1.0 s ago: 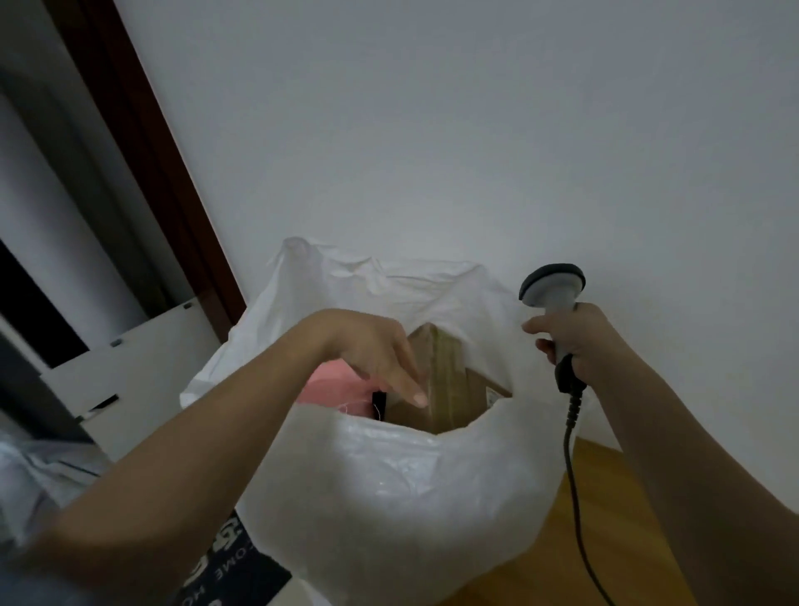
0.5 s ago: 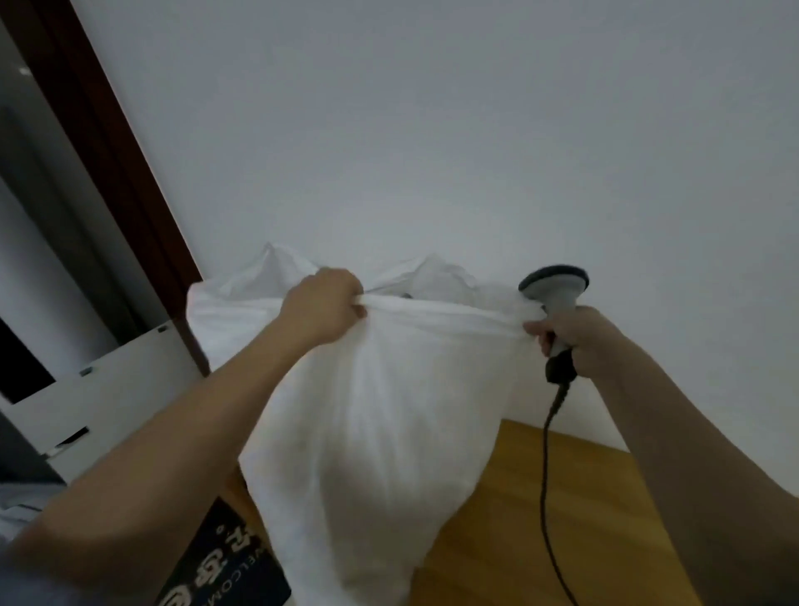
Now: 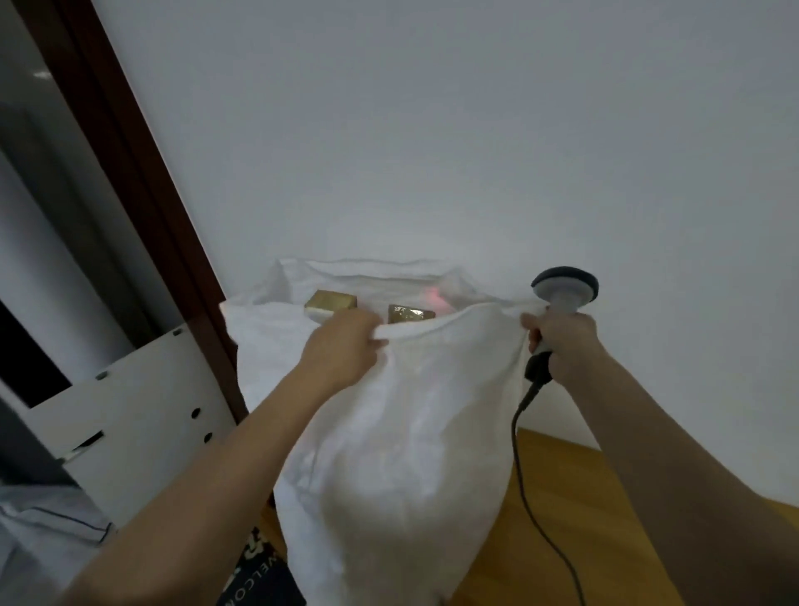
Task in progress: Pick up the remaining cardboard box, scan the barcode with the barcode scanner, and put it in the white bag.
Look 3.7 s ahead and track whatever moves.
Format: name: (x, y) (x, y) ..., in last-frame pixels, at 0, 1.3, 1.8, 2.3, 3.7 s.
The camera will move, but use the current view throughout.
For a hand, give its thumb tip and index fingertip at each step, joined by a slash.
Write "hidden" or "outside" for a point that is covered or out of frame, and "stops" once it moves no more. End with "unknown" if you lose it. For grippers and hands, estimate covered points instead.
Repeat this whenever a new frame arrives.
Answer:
white woven bag: (387, 425) (380, 427) (368, 407) (344, 412) (344, 412)
gray corded barcode scanner: (562, 304) (488, 332) (573, 333) (741, 390) outside
left hand: (376, 333)/(374, 339) (392, 343)/(407, 320) (473, 326)/(488, 303) (594, 364)/(611, 356) (741, 571)/(739, 569)
right hand: (523, 322)/(536, 318) (452, 350)/(463, 341) (535, 346)/(547, 334) (696, 401)/(703, 394) outside

